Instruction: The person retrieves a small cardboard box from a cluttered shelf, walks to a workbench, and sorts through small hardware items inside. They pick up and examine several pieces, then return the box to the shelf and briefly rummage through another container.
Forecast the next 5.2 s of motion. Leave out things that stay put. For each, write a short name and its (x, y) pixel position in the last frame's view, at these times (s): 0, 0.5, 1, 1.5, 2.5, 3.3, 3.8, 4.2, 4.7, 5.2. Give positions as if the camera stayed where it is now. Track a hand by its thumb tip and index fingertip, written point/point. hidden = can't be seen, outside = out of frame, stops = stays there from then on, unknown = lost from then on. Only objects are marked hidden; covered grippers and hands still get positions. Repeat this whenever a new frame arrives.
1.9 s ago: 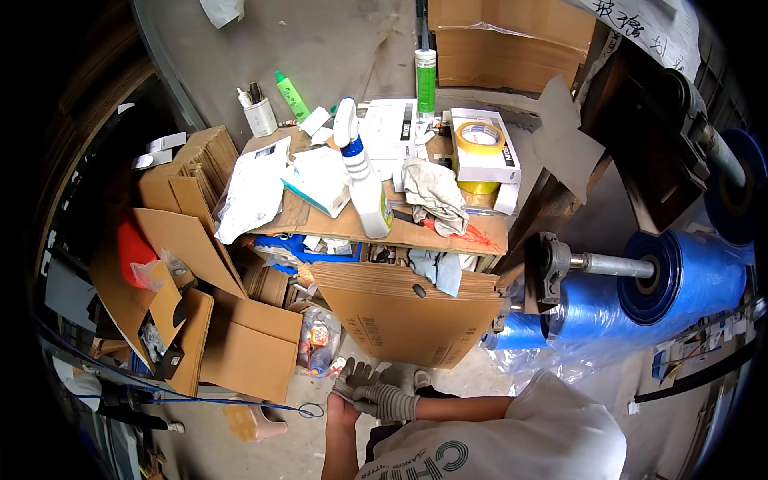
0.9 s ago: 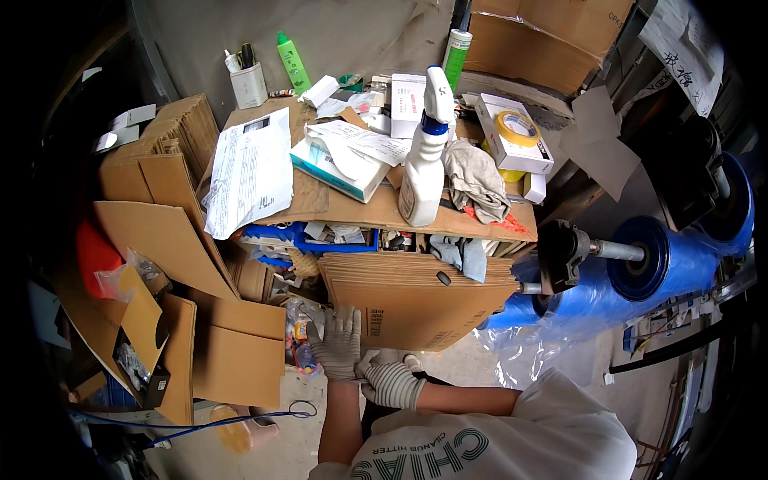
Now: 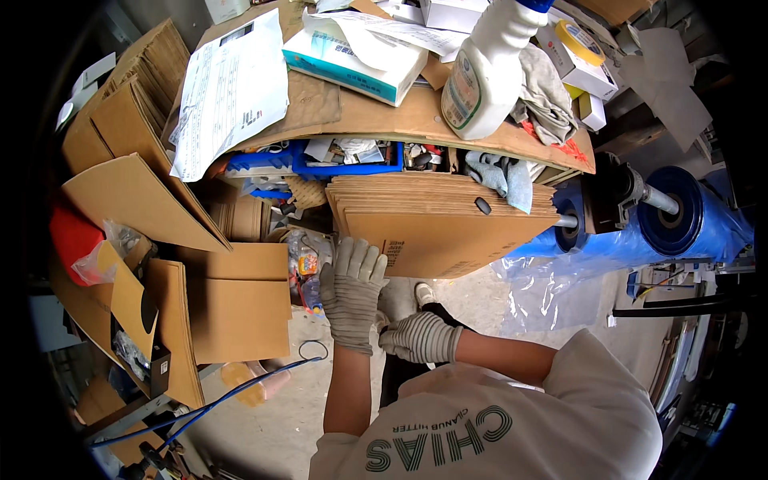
small cardboard box of hardware: hidden hidden hidden hidden hidden hidden hidden hidden (323, 212) (280, 323)
left hand: (326, 268)/(352, 239) (381, 306)/(407, 291) (371, 302)/(382, 298) (379, 317)/(392, 310) (334, 342)/(349, 333) (333, 338)/(343, 325) (328, 354)/(340, 341) (346, 373)/(350, 364) (343, 370)/(349, 360) (298, 354)/(290, 347)
right hand: (389, 351)/(390, 344) (409, 130)/(408, 114) (442, 163)/(431, 158) (434, 111)/(435, 94) (423, 125)/(423, 108) (426, 133)/(435, 122) (326, 265)/(326, 262) (328, 187)/(330, 194) (332, 215)/(327, 223) (304, 326)/(302, 329)

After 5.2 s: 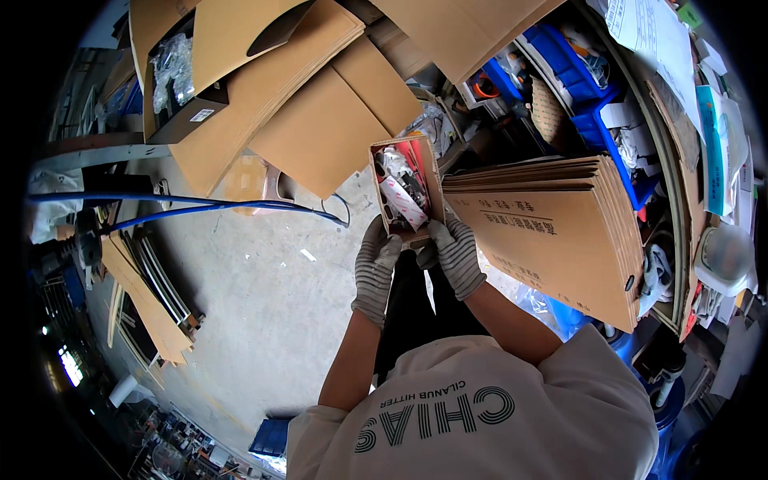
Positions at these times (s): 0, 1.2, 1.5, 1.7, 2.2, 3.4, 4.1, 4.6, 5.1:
small cardboard box of hardware: (406, 188) (440, 257) (450, 256) (447, 250) (428, 260) (412, 260) (443, 287) (406, 322) (352, 420)
3M adhesive strip sheet: (403, 202) (467, 242) (486, 255) (477, 257) hidden (430, 299) (459, 290) (375, 324) (326, 421)
left hand: (396, 237)/(383, 217) (414, 306)/(408, 289) (417, 309)/(406, 286) (408, 308)/(402, 283) (393, 326)/(392, 293) (376, 329)/(376, 289) (397, 341)/(396, 280) (378, 366)/(386, 336) (353, 439)/(357, 420)
right hand: (434, 219)/(423, 217) (465, 244)/(460, 199) (486, 237)/(481, 189) (469, 233)/(477, 175) (449, 309)/(435, 293) (443, 288)/(443, 265) (458, 252)/(458, 233) (385, 303)/(378, 289) (374, 439)/(364, 425)

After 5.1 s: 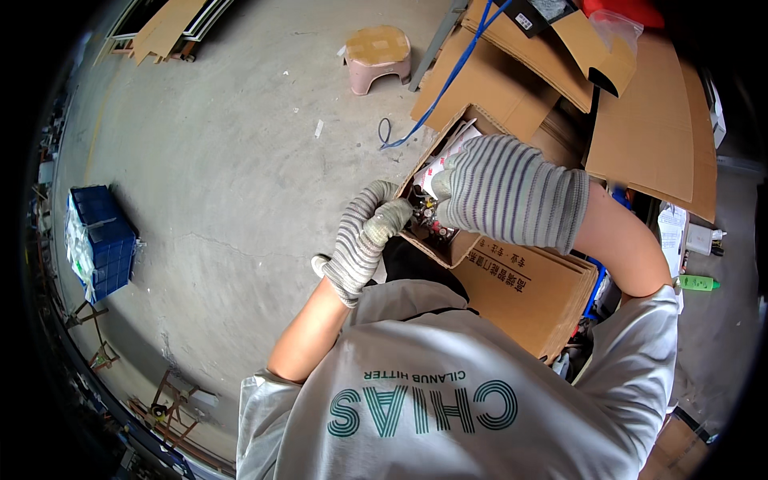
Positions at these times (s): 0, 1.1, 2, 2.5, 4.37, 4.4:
small cardboard box of hardware: (446, 192) (152, 379) (153, 399) (163, 440) (165, 459) (164, 458)
3M adhesive strip sheet: (440, 162) (146, 377) (145, 398) (162, 442) (163, 458) (162, 457)
left hand: (405, 209)/(408, 205) (161, 396)/(170, 389) (161, 411)/(165, 405) (172, 453)/(175, 446) (171, 466)/(172, 463) (171, 465)/(172, 462)
right hand: (457, 222)/(458, 205) (151, 376)/(152, 375) (151, 403)/(150, 401) (138, 440)/(138, 436) (167, 465)/(166, 462) (167, 464)/(166, 461)

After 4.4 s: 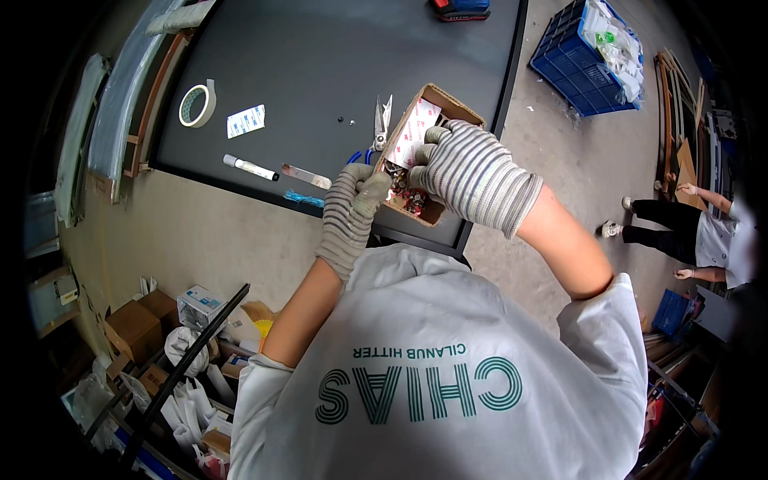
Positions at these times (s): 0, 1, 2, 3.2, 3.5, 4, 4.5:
small cardboard box of hardware: (424, 154) (415, 135) (389, 109) (394, 120) (398, 119) stops
3M adhesive strip sheet: (413, 132) (413, 111) (383, 85) (402, 98) (404, 98) (407, 98) (411, 97)
small silver screw: hidden (441, 143) (478, 138) hidden hidden hidden hidden
left hand: (383, 176)/(381, 174) (369, 139)/(370, 147) (333, 117)/(341, 123) (365, 132)/(355, 131) (363, 128)/(355, 132) (357, 127)/(353, 128) (345, 126)/(351, 121)
right hand: (426, 182)/(426, 169) (438, 146)/(448, 151) (495, 145)/(500, 136) (406, 142)/(416, 129) (403, 138)/(410, 128) (425, 133)/(432, 119) (421, 137)/(405, 112)

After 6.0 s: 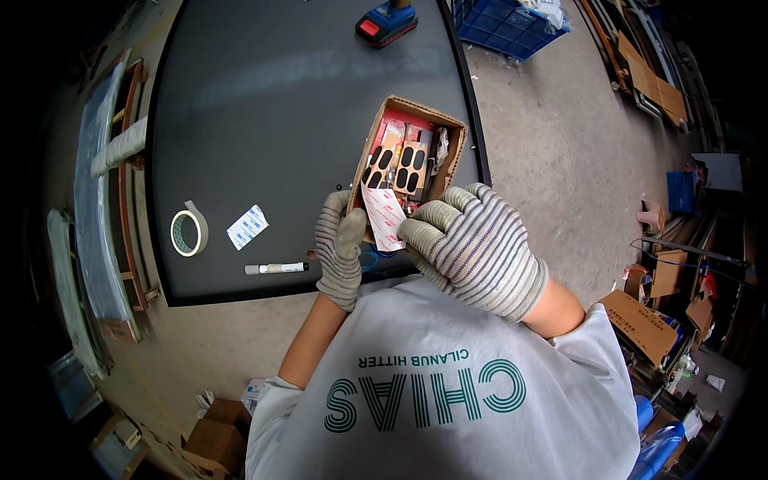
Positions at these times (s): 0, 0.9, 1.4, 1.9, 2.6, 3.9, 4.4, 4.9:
3M adhesive strip sheet: (384, 217) (434, 134) (428, 156) (427, 139) (425, 157) (412, 135) (411, 119) (417, 114)
left hand: (357, 205)/(362, 197) (370, 202)/(371, 202) (377, 206)/(378, 204) (362, 204)/(371, 197) (366, 203)/(375, 198) (368, 200)/(376, 196) (370, 199)/(376, 192) (373, 207)/(376, 196)
right hand: (423, 251)/(414, 226) (456, 155)/(456, 130) (442, 165)/(437, 153) (455, 149)/(439, 140) (442, 165)/(432, 159) (433, 139)/(412, 137) (430, 124)/(411, 119) (414, 140)/(421, 121)

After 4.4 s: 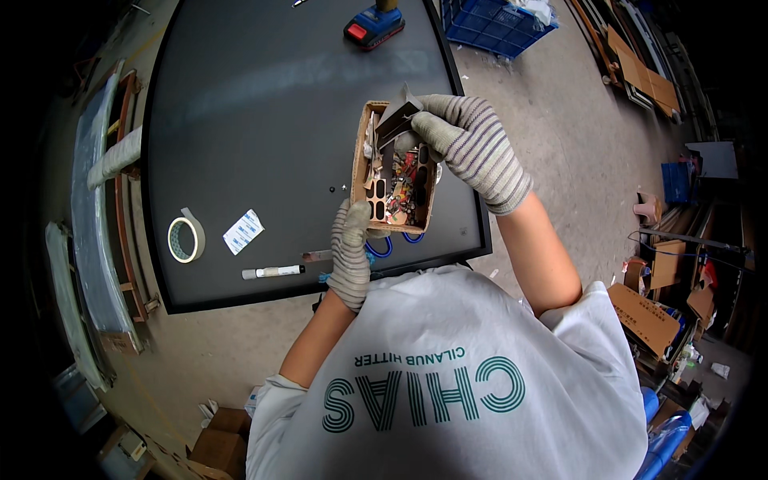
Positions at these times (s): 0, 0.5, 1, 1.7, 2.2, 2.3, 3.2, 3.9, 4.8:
small cardboard box of hardware: (395, 167) (401, 175) (404, 177) (422, 196) (422, 221) (423, 224) (423, 206) (418, 195) (412, 190)
3M adhesive strip sheet: (397, 118) (404, 113) (432, 153) (424, 157) hidden hidden hidden (449, 211) (449, 214)
left hand: (362, 200)/(368, 193) (365, 207)/(368, 196) (360, 201)/(370, 202) (372, 210)/(379, 210) (375, 210)/(386, 212) (377, 217)/(384, 216) (381, 213)/(382, 215) (372, 216)/(370, 209) (374, 211)/(366, 209)
right hand: (417, 121)/(397, 118) (401, 138)/(409, 120) (468, 157)/(463, 138) (440, 157)/(432, 139) (420, 208)/(410, 200) (425, 196)/(410, 186) (434, 193)/(421, 185) (467, 193)/(453, 179) (483, 185)/(463, 179)

